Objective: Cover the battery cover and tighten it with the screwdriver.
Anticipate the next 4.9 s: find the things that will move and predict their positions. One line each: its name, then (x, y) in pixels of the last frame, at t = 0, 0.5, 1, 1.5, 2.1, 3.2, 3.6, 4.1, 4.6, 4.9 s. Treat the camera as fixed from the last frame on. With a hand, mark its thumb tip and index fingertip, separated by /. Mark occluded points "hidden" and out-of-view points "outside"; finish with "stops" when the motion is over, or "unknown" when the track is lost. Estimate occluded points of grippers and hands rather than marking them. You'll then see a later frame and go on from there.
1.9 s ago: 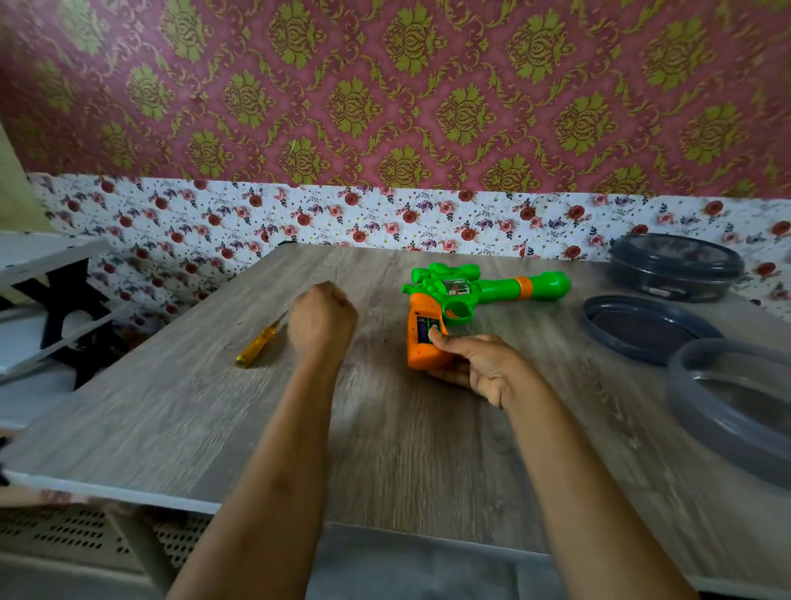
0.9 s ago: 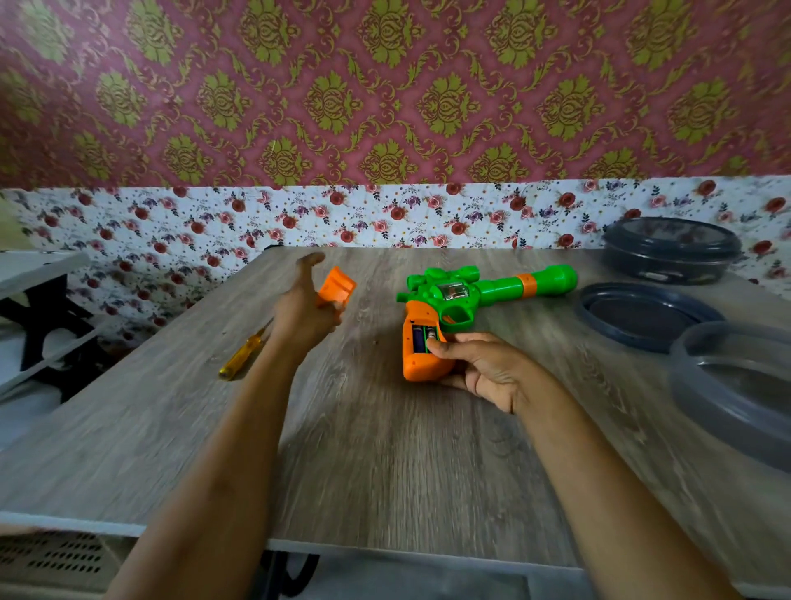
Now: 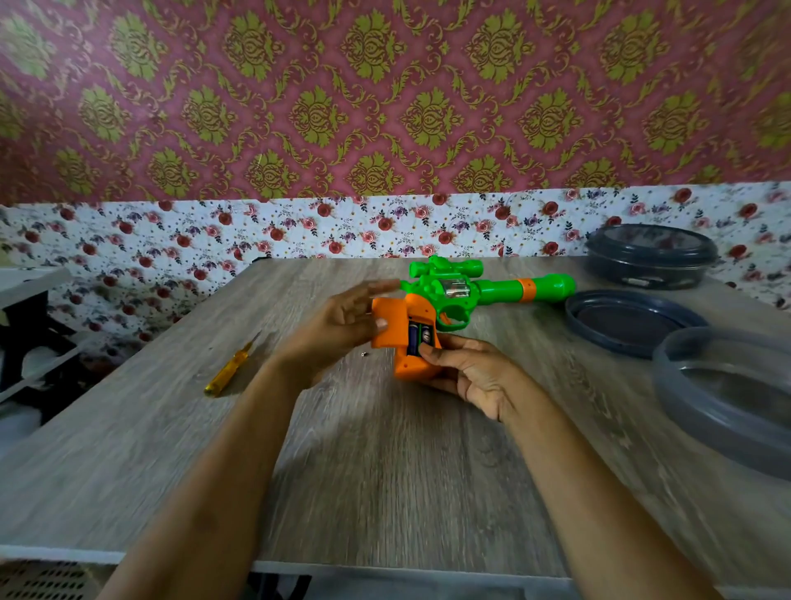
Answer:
green and orange toy gun: (456, 293) (451, 295) (449, 299) (445, 291) (438, 268) (465, 271) (465, 273) (464, 274) (462, 273) (456, 272)
orange battery cover: (391, 322) (389, 334) (405, 337) (414, 339) (411, 336) (424, 329) stops
small metal screw: (365, 354) hidden hidden hidden hidden (386, 342) (403, 339) stops
left hand: (386, 322)/(399, 286) (387, 329)/(386, 306) (401, 339)/(392, 320) (415, 336)/(415, 337) (315, 315)/(316, 315) (380, 335)/(384, 329) (398, 331)/(408, 328) (404, 340)/(408, 337) (395, 334)/(399, 339) (396, 338)/(403, 346)

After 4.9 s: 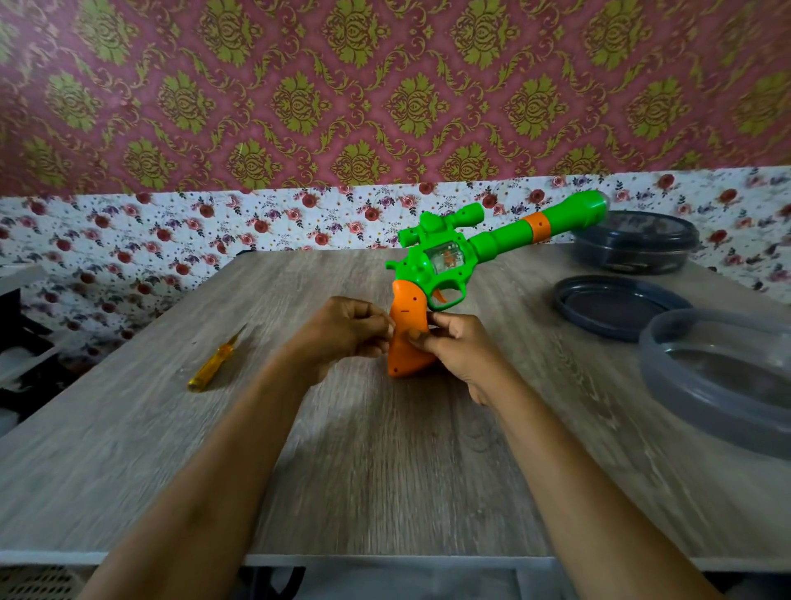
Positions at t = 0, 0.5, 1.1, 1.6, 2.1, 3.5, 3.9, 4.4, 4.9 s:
green and orange toy gun: (445, 259) (443, 259) (462, 271) (452, 268) (454, 262) stops
yellow screwdriver: (215, 362) (215, 362) hidden hidden (325, 277) (375, 275) (381, 278) (385, 277) (388, 273)
left hand: (386, 326)/(393, 334) (388, 330)/(386, 330) (264, 325)/(250, 318) (220, 350)/(196, 350) (317, 283)/(310, 265) (381, 265)/(366, 238) (384, 264)/(367, 238) (390, 269)/(389, 237) (390, 273)/(390, 242)
right hand: (405, 330)/(404, 313) (402, 330)/(406, 313) (415, 328)/(413, 317) (412, 330)/(412, 317) (415, 326)/(414, 313) (425, 327)/(423, 309) (423, 326)/(421, 310) (422, 327)/(420, 310) (420, 328)/(415, 314)

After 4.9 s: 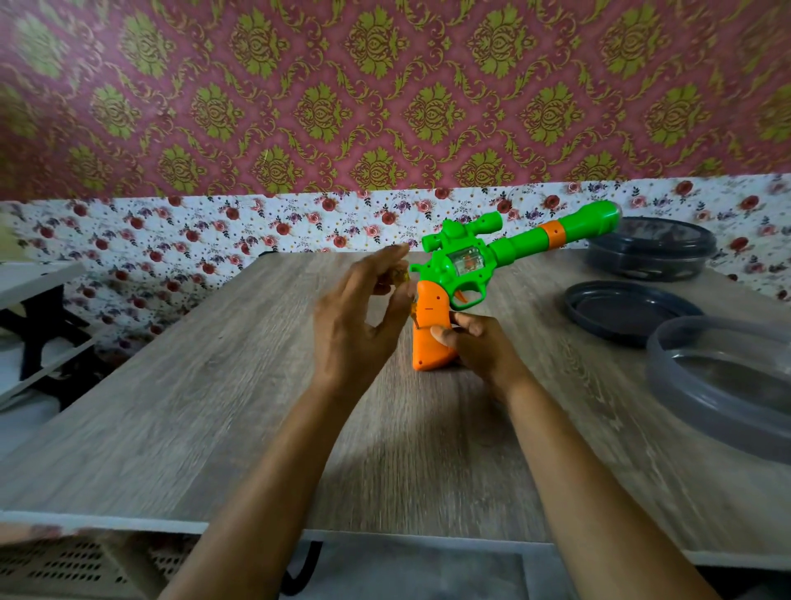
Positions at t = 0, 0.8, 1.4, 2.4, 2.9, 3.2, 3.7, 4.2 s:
yellow screwdriver: (402, 277) (405, 302) (401, 285) (401, 285) (402, 285) (403, 289) (394, 288) (403, 289)
left hand: (404, 277)/(404, 248) (403, 278)/(399, 268) (388, 271)/(386, 240) (409, 278)/(407, 261) (410, 278)/(404, 263) (389, 275)/(399, 246) (390, 283)/(397, 260) (393, 275)/(398, 248)

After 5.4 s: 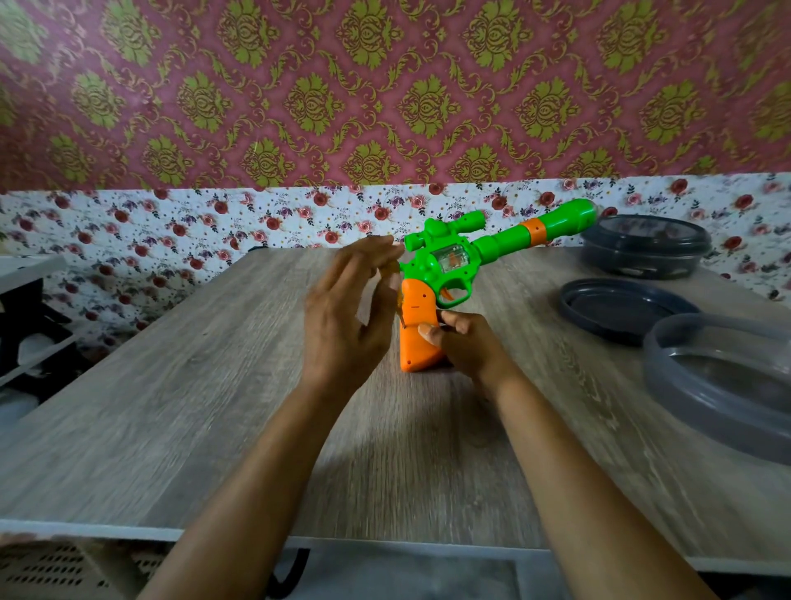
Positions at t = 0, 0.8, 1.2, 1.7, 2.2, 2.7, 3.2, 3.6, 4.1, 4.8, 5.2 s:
left hand: (388, 267)/(397, 246) (386, 266)/(380, 246) (387, 266)/(388, 249) (392, 267)/(393, 249) (394, 269)/(399, 248) (391, 269)/(396, 241) (381, 266)/(394, 240) (376, 258)/(381, 233) (377, 264)/(386, 235) (381, 266)/(390, 247) (375, 263)/(387, 239)

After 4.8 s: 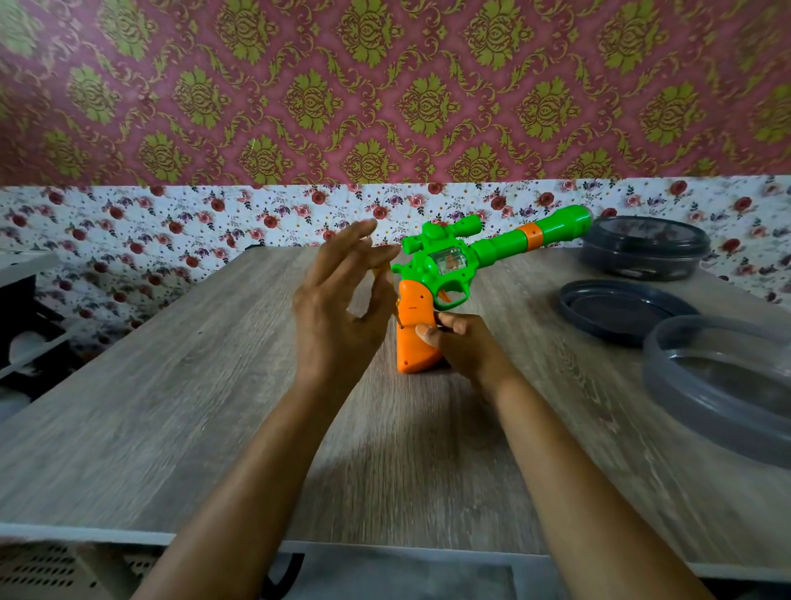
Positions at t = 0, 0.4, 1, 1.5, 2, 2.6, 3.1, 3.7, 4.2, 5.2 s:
left hand: (380, 265)/(389, 246) (374, 262)/(386, 238) (385, 265)/(388, 245) (394, 268)/(393, 251) (397, 267)/(387, 249) (392, 267)/(388, 243) (396, 266)/(397, 248) (371, 259)/(380, 234) (384, 268)/(375, 251) (395, 268)/(393, 246)

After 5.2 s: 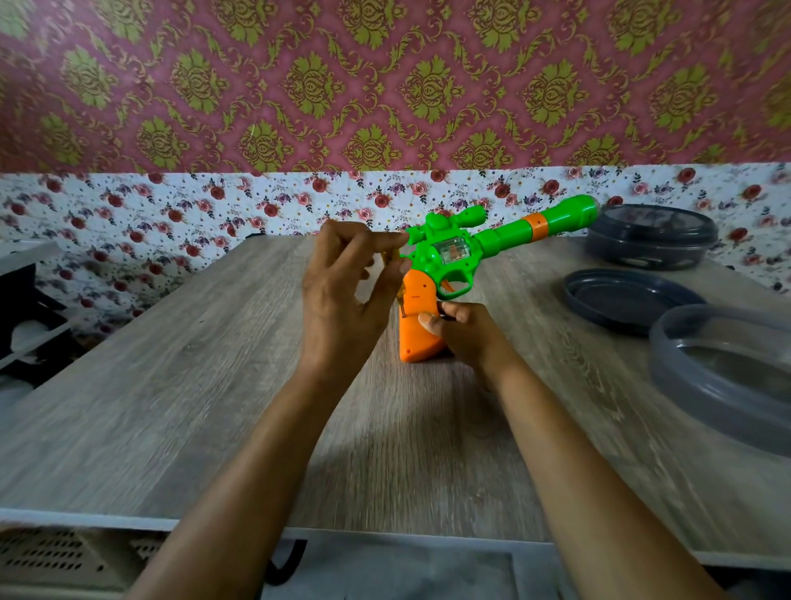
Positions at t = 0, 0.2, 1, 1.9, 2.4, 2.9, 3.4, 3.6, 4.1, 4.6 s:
green and orange toy gun: (452, 251) (453, 251) (451, 251) (409, 270) (395, 292) (395, 296) (346, 289) (291, 284) (250, 277) (265, 281)
orange battery cover: (419, 307) (419, 306) (419, 306) (386, 325) (379, 339) (381, 350) (338, 341) (282, 335) (249, 326) (238, 325)
yellow screwdriver: (394, 267) (393, 270) (401, 270) (355, 291) (353, 308) (358, 312) (273, 351) (266, 313) (191, 335) (346, 322)
left hand: (398, 254)/(396, 232) (374, 250)/(387, 221) (397, 259)/(404, 221) (391, 298)/(373, 278) (373, 314)/(348, 327) (391, 315)/(369, 318) (342, 311)/(332, 293) (286, 304)/(279, 289) (247, 297)/(230, 282) (393, 322)/(396, 313)
right hand: (418, 315)/(419, 303) (421, 314)/(420, 302) (419, 314)/(418, 304) (382, 329)/(381, 339) (380, 333)/(420, 356) (416, 331)/(421, 284) (361, 324)/(372, 288) (301, 314)/(316, 284) (286, 310)/(296, 281) (488, 316)/(502, 286)

